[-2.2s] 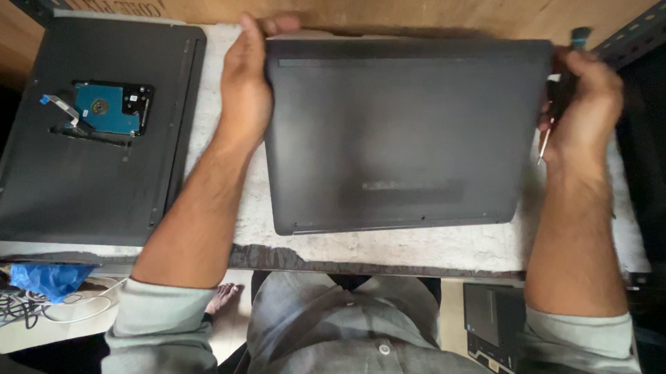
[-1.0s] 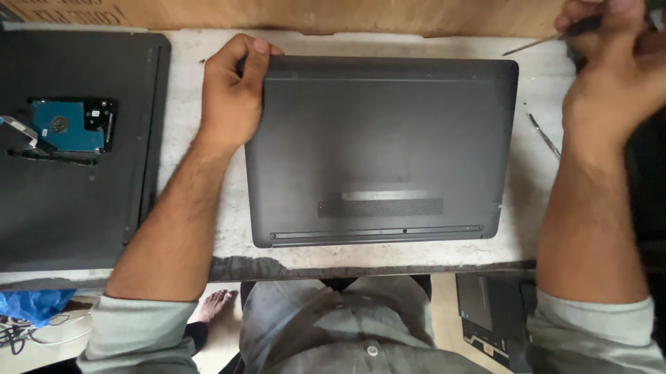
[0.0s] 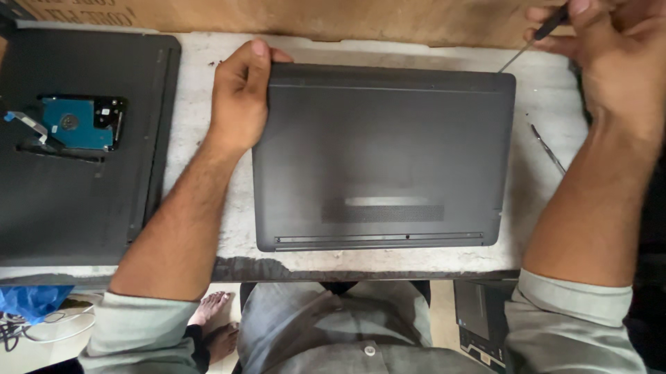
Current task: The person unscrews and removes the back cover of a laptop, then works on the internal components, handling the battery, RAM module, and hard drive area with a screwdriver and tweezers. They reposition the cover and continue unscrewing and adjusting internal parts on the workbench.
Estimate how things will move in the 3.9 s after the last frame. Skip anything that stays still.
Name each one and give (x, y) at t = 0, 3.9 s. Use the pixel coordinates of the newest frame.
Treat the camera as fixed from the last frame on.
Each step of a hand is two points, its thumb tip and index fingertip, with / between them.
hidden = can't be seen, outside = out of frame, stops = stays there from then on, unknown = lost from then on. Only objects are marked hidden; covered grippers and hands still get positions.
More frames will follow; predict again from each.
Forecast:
left hand: (261, 44)/(287, 68) (312, 39)/(307, 30)

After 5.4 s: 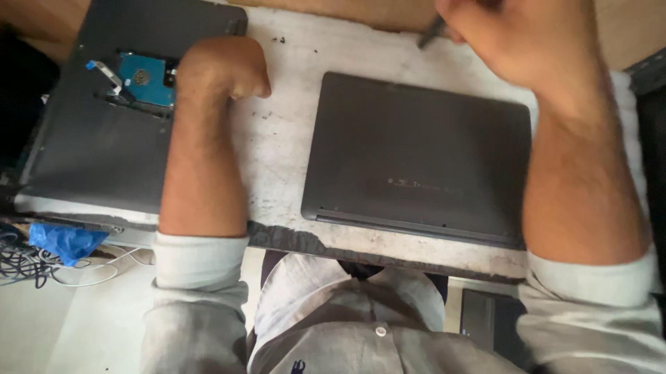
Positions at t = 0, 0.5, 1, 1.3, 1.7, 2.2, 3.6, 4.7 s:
black and blue screwdriver: (431, 33) (567, 125) (594, 105) (582, 104) (605, 120) (601, 128) (568, 125) (579, 85)
left hand: (257, 92)/(246, 85) (255, 99)/(240, 96) (282, 67)/(277, 62) (315, 42)/(316, 38) (268, 93)/(258, 69) (344, 74)/(316, 71) outside/(308, 60) outside/(322, 47)
right hand: (456, 0)/(463, 8) (590, 100)/(594, 72) (632, 88)/(635, 63) (617, 84)/(622, 65) (635, 81)/(640, 80) (606, 94)/(615, 100) (553, 111)/(538, 91) (558, 69)/(563, 78)

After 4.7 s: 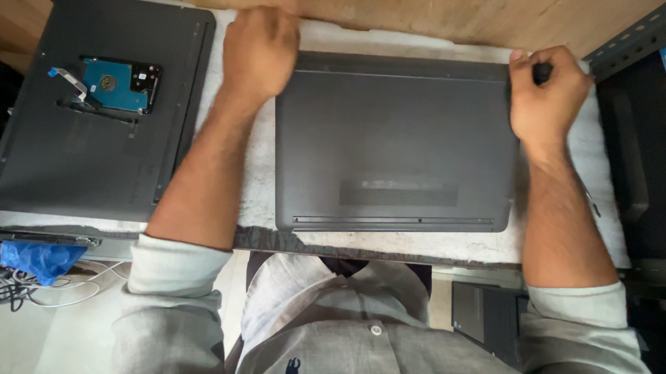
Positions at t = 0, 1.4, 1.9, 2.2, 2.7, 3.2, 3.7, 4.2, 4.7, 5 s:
dark grey laptop: (395, 145) (389, 157) (387, 158) (389, 162) (389, 162) (388, 166) (392, 163) (393, 163) (398, 156) (399, 155)
grey laptop back cover: (395, 141) (389, 153) (387, 154) (389, 158) (389, 158) (388, 162) (392, 159) (393, 159) (398, 152) (399, 151)
black and blue screwdriver: (542, 75) (488, 98) (494, 97) (500, 96) (500, 93) (500, 93) (507, 87) (505, 96) (511, 92) (510, 95)
left hand: outside/(292, 47) (396, 72)/(378, 71) (443, 77)/(431, 72) (437, 84)/(426, 78) (397, 77)/(376, 73) (395, 79)/(371, 84) (350, 61)/(330, 72) (350, 57)/(337, 66) (358, 49)/(346, 54) (362, 50)/(347, 53)
right hand: (522, 60)/(527, 69) (441, 79)/(460, 88) (455, 77)/(465, 90) (456, 75)/(465, 84) (460, 75)/(468, 86) (456, 76)/(467, 87) (467, 72)/(476, 84) (463, 79)/(472, 85) (469, 77)/(479, 84) (468, 78)/(478, 85)

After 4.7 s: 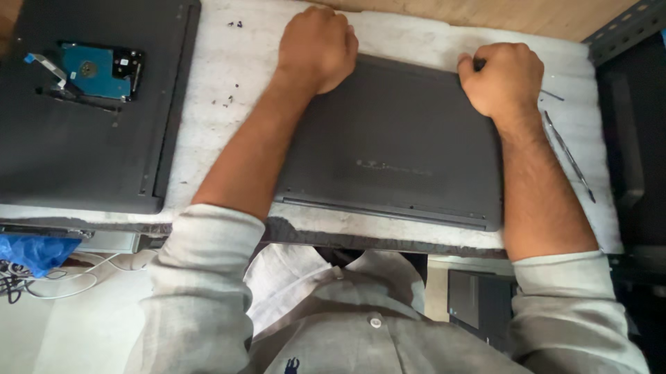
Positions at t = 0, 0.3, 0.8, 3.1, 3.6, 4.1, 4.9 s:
grey laptop back cover: (393, 139) (394, 138) (395, 134) (435, 35) (425, 35) (422, 38) (456, 40)
black and blue screwdriver: (508, 77) (507, 79) (518, 74) (550, 109) (538, 82) (565, 62) hidden
left hand: (351, 32)/(339, 38) (355, 34)/(340, 37) (318, 68)/(286, 74) unknown
right hand: (465, 61)/(475, 68) (464, 63)/(475, 70) (475, 55)/(486, 65) (532, 45)/(525, 52) (505, 84)/(504, 99) (542, 75)/(540, 57) unknown

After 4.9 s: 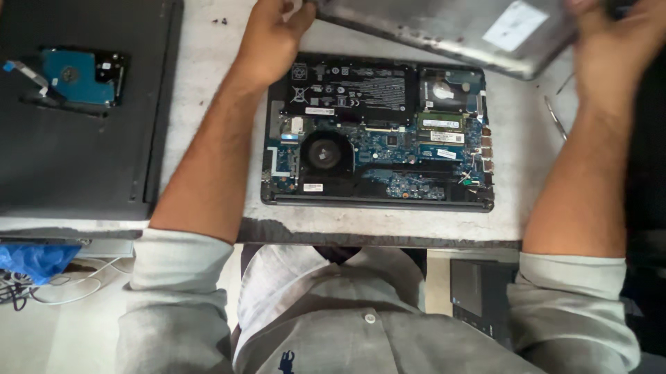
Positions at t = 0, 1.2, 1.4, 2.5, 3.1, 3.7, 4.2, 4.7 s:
grey laptop back cover: (447, 26) (624, 80) (645, 90) (660, 105) hidden hidden hidden hidden
black and blue screwdriver: hidden (542, 213) (539, 206) (543, 205) (541, 61) (463, 89) (453, 92) (470, 66)
left hand: (316, 10)/outside (503, 48)/(499, 37) (552, 63)/(534, 53) (560, 53)/(548, 46) (266, 52)/(258, 58) (270, 59)/(274, 59) (275, 61)/(273, 59) (272, 70)/(281, 54)

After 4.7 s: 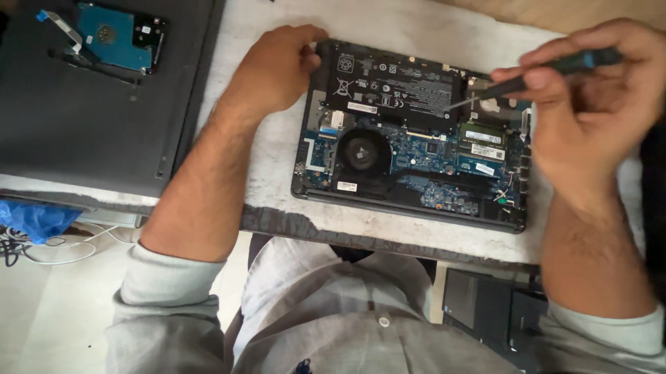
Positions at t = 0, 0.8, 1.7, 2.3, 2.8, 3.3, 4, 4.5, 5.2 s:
black and blue screwdriver: (526, 82) (503, 116) (506, 119) (591, 105) (494, 107) (461, 111) (455, 112) (449, 101) (438, 92)
left hand: (311, 57)/(321, 42) (317, 89)/(313, 93) (325, 112)/(311, 105) (325, 107)/(312, 104) (324, 107)/(312, 103) (323, 104)/(314, 99) (321, 104)/(311, 101) (326, 100)/(311, 90) (439, 107)/(451, 61)
right hand: (550, 79)/(594, 49) (452, 143)/(456, 100) (448, 137)/(459, 104) (555, 90)/(586, 73) (498, 76)/(541, 66) (445, 96)/(472, 91) (419, 105)/(469, 84) (435, 90)/(453, 74) (431, 75)/(452, 59)

